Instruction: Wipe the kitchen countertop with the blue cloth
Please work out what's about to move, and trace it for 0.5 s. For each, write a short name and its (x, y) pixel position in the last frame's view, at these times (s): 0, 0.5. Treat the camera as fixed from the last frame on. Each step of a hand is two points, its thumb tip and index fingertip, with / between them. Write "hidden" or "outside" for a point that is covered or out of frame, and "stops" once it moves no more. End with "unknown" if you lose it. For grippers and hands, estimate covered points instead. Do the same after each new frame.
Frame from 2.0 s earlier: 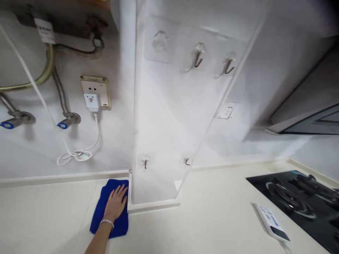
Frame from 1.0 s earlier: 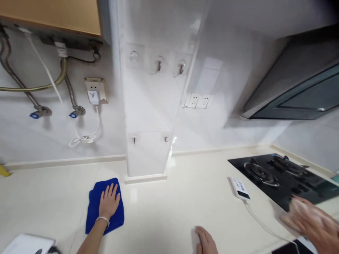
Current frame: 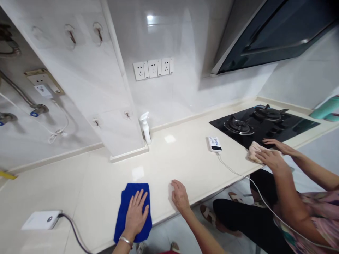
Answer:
left hand: (146, 206)/(147, 193) (140, 208)/(139, 195)

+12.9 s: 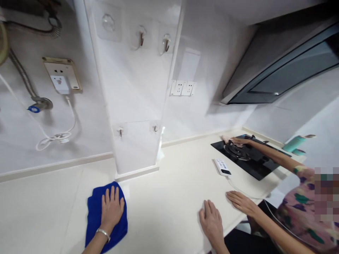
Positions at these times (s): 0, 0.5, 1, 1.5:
blue cloth: (106, 216) (154, 228) (135, 217) (102, 206)
left hand: (121, 199)/(117, 188) (170, 236)/(174, 216) (146, 219)/(149, 206) (108, 201)/(109, 190)

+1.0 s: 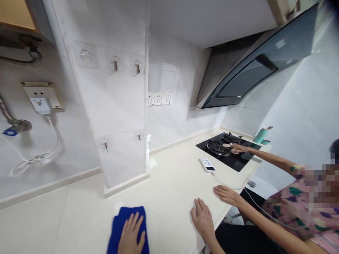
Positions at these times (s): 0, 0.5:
blue cloth: (128, 232) (91, 229)
left hand: (140, 232)/(142, 217) (98, 222)/(99, 209)

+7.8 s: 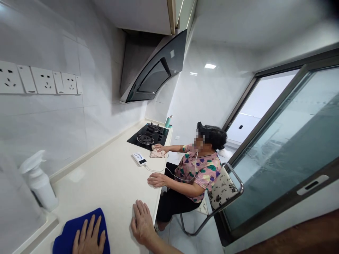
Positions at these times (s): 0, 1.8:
right hand: (131, 220)/(133, 205) outside/(64, 253)

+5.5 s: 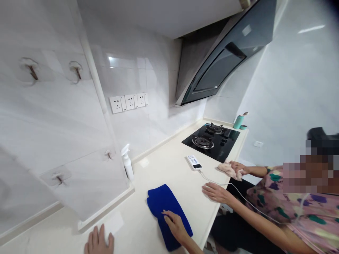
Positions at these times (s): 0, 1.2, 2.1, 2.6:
blue cloth: (169, 215) (166, 217) (159, 230) (156, 229)
left hand: (108, 236)/(102, 226) (143, 210)/(141, 203) unknown
right hand: (165, 215)/(162, 214) (181, 225)/(181, 215) (181, 206)/(175, 199) (175, 229)/(172, 223)

